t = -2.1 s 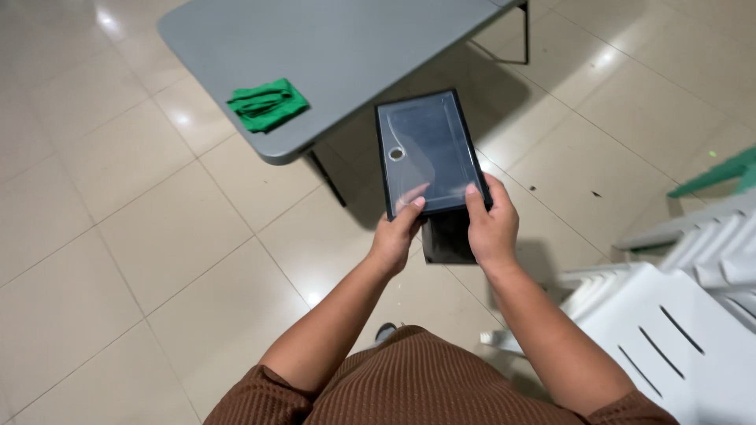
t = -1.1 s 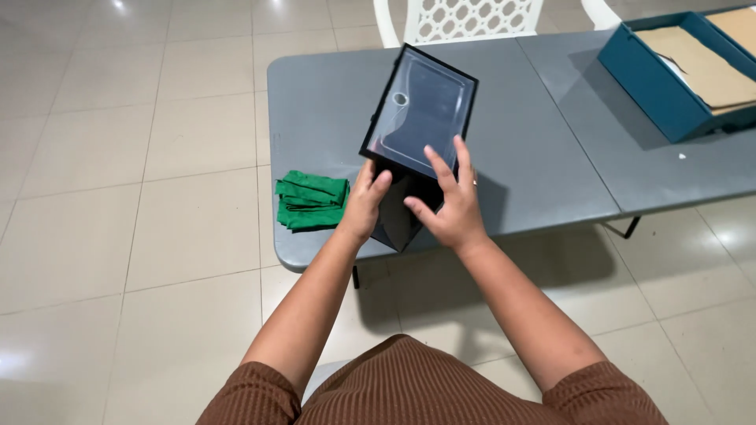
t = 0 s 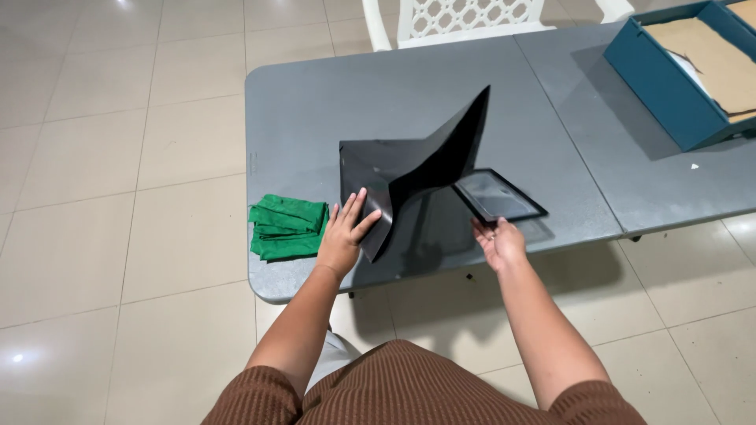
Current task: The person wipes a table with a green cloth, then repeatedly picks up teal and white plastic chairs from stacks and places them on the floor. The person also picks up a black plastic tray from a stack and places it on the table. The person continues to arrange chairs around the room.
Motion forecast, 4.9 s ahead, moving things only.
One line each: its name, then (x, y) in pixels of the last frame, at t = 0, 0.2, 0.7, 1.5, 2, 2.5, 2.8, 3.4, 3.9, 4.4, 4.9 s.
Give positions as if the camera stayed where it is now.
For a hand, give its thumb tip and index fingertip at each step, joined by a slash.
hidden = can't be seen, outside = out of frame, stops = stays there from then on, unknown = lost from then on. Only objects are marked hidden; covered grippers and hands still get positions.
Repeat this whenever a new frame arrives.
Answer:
clear lid with black frame: (499, 197) (741, 203) stops
black foldable plastic box: (408, 171) (431, 176) (399, 173) (428, 196) (409, 145) (393, 143) (380, 126) (388, 120) (370, 134) (384, 148) (406, 140)
left hand: (356, 231)/(380, 210) (347, 237)/(369, 207) (386, 254)/(391, 223) (377, 230)/(370, 206) (353, 204)/(343, 171) (314, 167)/(301, 148) (339, 113)/(309, 63) (303, 102)/(298, 78) (323, 185)/(320, 175) (342, 211)/(318, 199) (415, 222)/(412, 185)
right hand: (503, 218)/(493, 218) (498, 209)/(479, 214) (459, 254)/(479, 236) (471, 235)/(489, 225) (456, 230)/(458, 213) (459, 190)/(469, 170) (396, 139)/(420, 90) (484, 104)/(489, 87) (457, 173)/(464, 160) (416, 268)/(418, 242) (485, 291)/(488, 272)

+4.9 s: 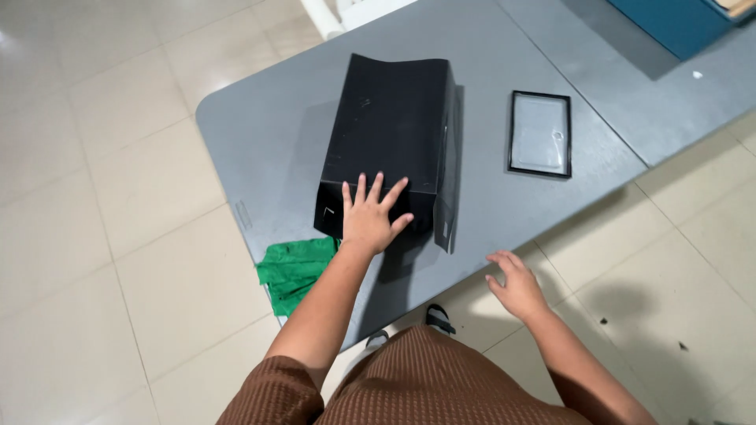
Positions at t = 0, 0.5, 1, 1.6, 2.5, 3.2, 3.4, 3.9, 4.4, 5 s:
black foldable plastic box: (390, 144) (460, 157) (406, 141) stops
left hand: (409, 220)/(401, 181) (443, 233)/(428, 196) (545, 417)/(574, 381) outside outside outside outside outside outside outside
right hand: (488, 279)/(488, 258) (515, 308)/(517, 287) outside outside outside outside outside outside outside outside

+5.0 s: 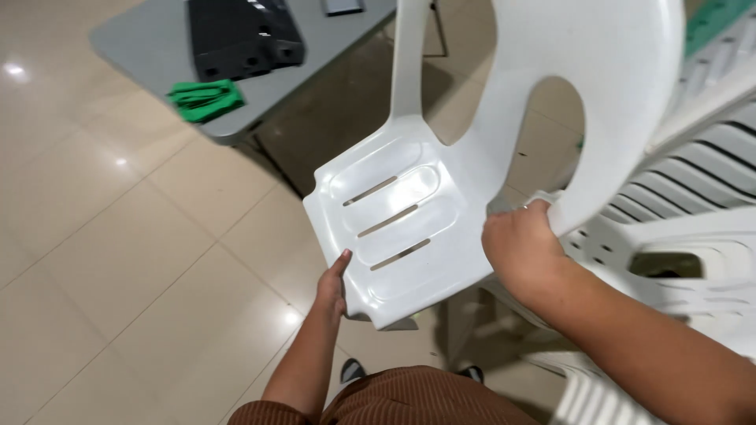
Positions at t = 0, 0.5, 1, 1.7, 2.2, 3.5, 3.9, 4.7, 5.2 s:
white plastic chair with three-slot seat: (467, 183) (301, 253) (285, 260) (335, 246) (333, 256) (65, 388) (65, 388) hidden hidden
white plastic chair with perforated seat: (650, 266) (650, 266) (650, 266) (650, 266) (650, 266) (650, 266) (650, 266) (678, 252) (675, 199)
left hand: (348, 253)/(355, 257) (222, 338)/(222, 353) (212, 346)/(211, 352) (256, 306)/(236, 301) (262, 302)/(250, 300) (213, 320)/(196, 319) (353, 265)/(341, 253) (523, 268)/(509, 252) (511, 210)/(501, 201)
right hand: (520, 257)/(512, 234) (392, 242)/(391, 242) (372, 253)/(375, 245) (402, 254)/(402, 255) (400, 229)/(396, 206) (274, 260)/(275, 232) (458, 263)/(473, 246) (603, 308)/(606, 300) (620, 302)/(614, 308)

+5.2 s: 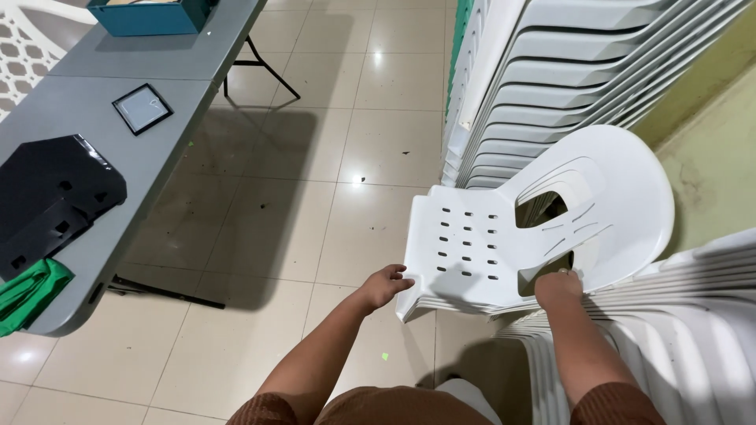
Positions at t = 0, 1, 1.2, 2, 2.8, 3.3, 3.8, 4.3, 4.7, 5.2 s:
white plastic chair with perforated seat: (517, 238) (511, 246) (507, 239) (537, 220) (514, 199) (471, 200) (386, 245) outside outside outside
left hand: (412, 282)/(402, 268) (422, 266)/(413, 262) (422, 268)/(414, 266) (402, 274)/(390, 272) (583, 193)/(575, 241) (473, 169)/(494, 201) (376, 304)/(367, 321) outside outside outside
right hand: (549, 288)/(548, 292) (542, 323)/(550, 317) (541, 321)/(550, 313) (564, 305)/(579, 290) (509, 263)/(500, 248) (511, 256)/(518, 245) (466, 254)/(463, 253) (330, 367)/(348, 349) outside outside

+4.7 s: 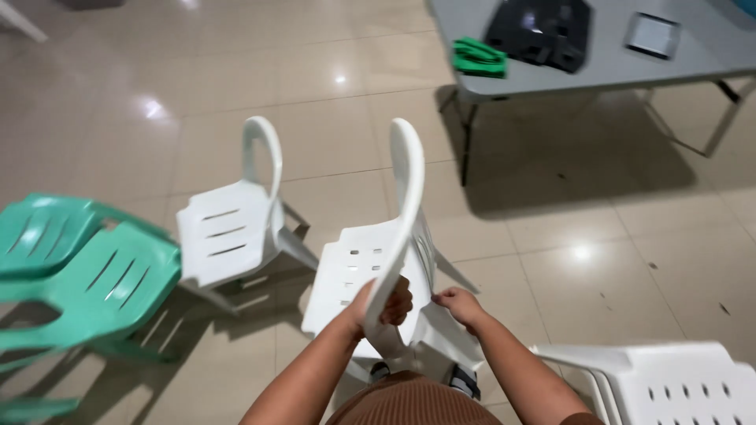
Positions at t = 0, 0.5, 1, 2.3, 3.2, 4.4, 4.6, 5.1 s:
white plastic chair with perforated seat: (380, 262) (267, 342) (217, 357) hidden hidden hidden hidden hidden
white plastic chair with perforated seat: (673, 387) (673, 387) (673, 387) (673, 387) (673, 387) outside outside outside
left hand: (396, 278)/(386, 301) (317, 329)/(326, 358) (314, 330)/(296, 329) (463, 294)/(467, 275) (603, 334)/(619, 328) (724, 368)/(734, 360) (726, 373)/(735, 363) (719, 366)/(726, 355)
right hand: (434, 293)/(438, 299) (319, 287)/(325, 275) (272, 302)/(265, 272) (529, 301)/(545, 288) (645, 408)/(661, 419) outside outside outside

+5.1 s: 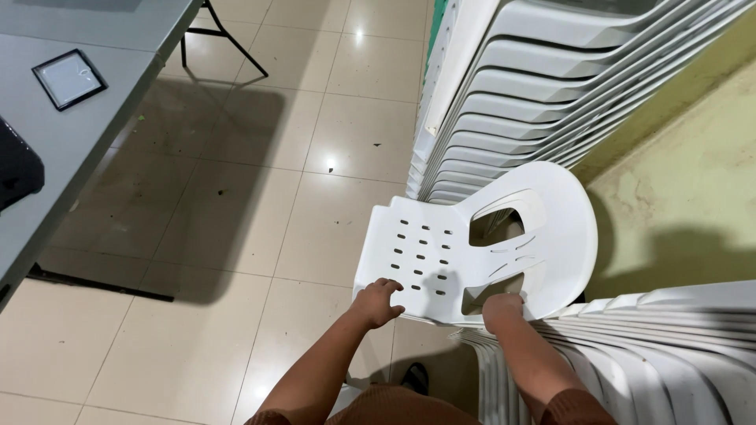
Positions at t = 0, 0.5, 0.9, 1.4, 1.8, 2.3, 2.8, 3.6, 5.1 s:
white plastic chair with perforated seat: (467, 257) (463, 262) (440, 257) (347, 276) (249, 320) (97, 410) outside outside outside
left hand: (401, 310)/(399, 288) (410, 318)/(409, 295) (440, 331)/(442, 296) (369, 299)/(380, 287) (303, 306)/(319, 299) (210, 361)/(226, 355) outside outside outside
right hand: (497, 324)/(499, 314) (494, 335)/(497, 328) (460, 328)/(462, 314) (365, 346)/(355, 332) (284, 285)/(280, 251) (82, 367)/(108, 326) outside outside outside

